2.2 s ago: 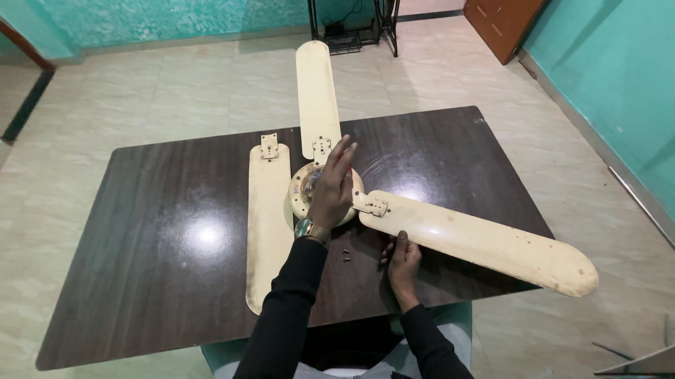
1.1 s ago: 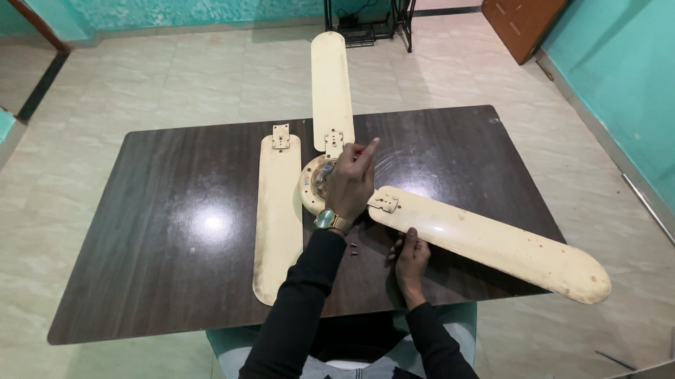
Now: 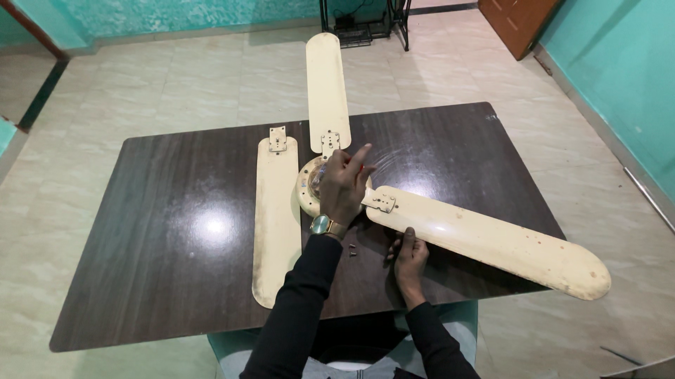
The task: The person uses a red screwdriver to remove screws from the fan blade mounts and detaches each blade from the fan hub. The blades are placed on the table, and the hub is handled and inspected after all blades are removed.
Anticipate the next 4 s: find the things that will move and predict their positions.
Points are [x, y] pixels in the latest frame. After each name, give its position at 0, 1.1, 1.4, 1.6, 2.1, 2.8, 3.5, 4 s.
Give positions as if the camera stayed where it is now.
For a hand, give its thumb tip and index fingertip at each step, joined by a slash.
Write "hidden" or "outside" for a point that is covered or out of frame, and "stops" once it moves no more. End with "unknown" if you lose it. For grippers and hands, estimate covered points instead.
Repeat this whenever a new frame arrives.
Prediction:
red-handled screwdriver: hidden [369, 170] [364, 167] [358, 178] [359, 171] [369, 169] stops
left hand: [374, 167]/[366, 144] [368, 187]/[363, 172] [377, 187]/[362, 184] [380, 187]/[356, 185] [379, 184]/[359, 186] [362, 189]/[361, 184] [367, 189]/[358, 181] [363, 198]/[362, 180]
right hand: [411, 230]/[397, 238] [413, 228]/[398, 236] [412, 228]/[397, 235] [412, 228]/[396, 236] [381, 220]/[381, 230] [356, 174]/[367, 149] [350, 167]/[363, 139] [357, 164]/[365, 147]

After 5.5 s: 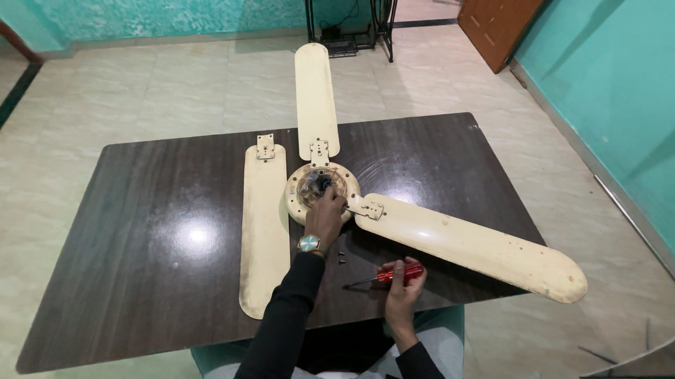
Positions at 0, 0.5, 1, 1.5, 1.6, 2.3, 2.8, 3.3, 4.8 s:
red-handled screwdriver: [388, 276] [387, 276] [387, 277] [375, 261] [368, 256] [372, 169] [368, 168] [364, 165] [365, 172]
small dark screw: [346, 207] [340, 235] [334, 264] stops
left hand: [345, 208]/[343, 205] [331, 262]/[329, 255] [329, 262]/[328, 253] [343, 274]/[341, 270] [339, 270]/[336, 267] [324, 255]/[305, 233] [310, 226]/[304, 221] [321, 223]/[308, 221] [323, 225]/[305, 219]
right hand: [399, 265]/[404, 259] [401, 265]/[406, 259] [399, 264]/[404, 260] [369, 257]/[397, 240] [360, 256]/[394, 235] [362, 168]/[385, 147] [357, 172]/[379, 148] [354, 154]/[370, 143] [350, 158]/[361, 153]

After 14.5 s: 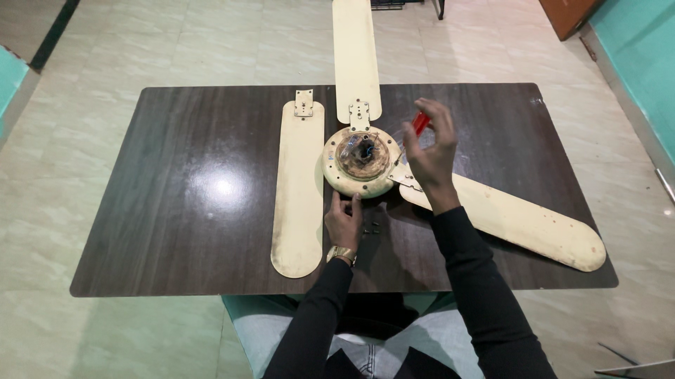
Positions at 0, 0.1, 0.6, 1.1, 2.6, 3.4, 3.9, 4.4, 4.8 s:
red-handled screwdriver: [415, 132] [413, 133] [415, 135] [414, 134] [401, 256] [407, 263] stops
small dark screw: [397, 163] [397, 163] [397, 163] [397, 163] [397, 163] [394, 163] [381, 189] [386, 209] [395, 207]
right hand: [405, 125]/[414, 106] [400, 126]/[415, 110] [402, 125]/[411, 115] [409, 124]/[409, 109] [385, 264]/[403, 248] [392, 164]/[398, 162] [383, 192]/[383, 187] [390, 214]/[387, 207] [408, 214]/[400, 207]

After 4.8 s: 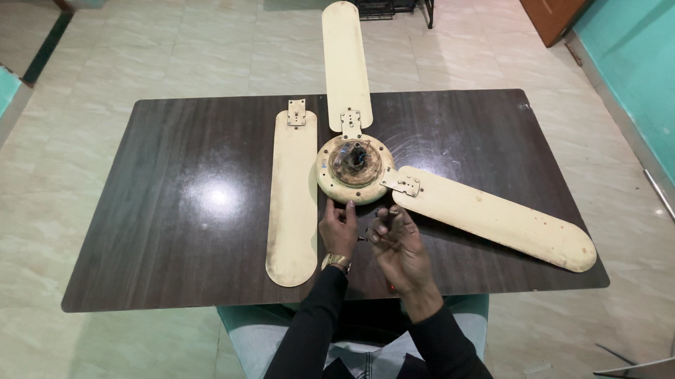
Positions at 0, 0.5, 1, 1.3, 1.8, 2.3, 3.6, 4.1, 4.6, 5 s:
cream fan blade with rust spots: [493, 217] [493, 217] [493, 217] [493, 217] [499, 218] [408, 218] [380, 222] [366, 231] [372, 235] [379, 235]
small dark screw: [388, 212] [376, 215] [364, 230] [369, 229] [369, 229] hidden hidden hidden hidden hidden
left hand: [351, 201]/[333, 192] [351, 201]/[335, 195] [352, 202]/[339, 197] [352, 201]/[335, 193] [346, 205]/[329, 196] [297, 238]/[301, 227] [264, 226]/[287, 199] [225, 255]/[251, 217] [229, 253]/[257, 215] [236, 253]/[269, 215]
right hand: [401, 218]/[393, 212] [375, 223]/[375, 212] [366, 233]/[365, 223] [431, 221]/[426, 217] [487, 221]/[484, 211] [402, 233]/[393, 222] [485, 225]/[465, 197] [465, 227]/[444, 205] [469, 229]/[448, 206] [478, 230]/[458, 207]

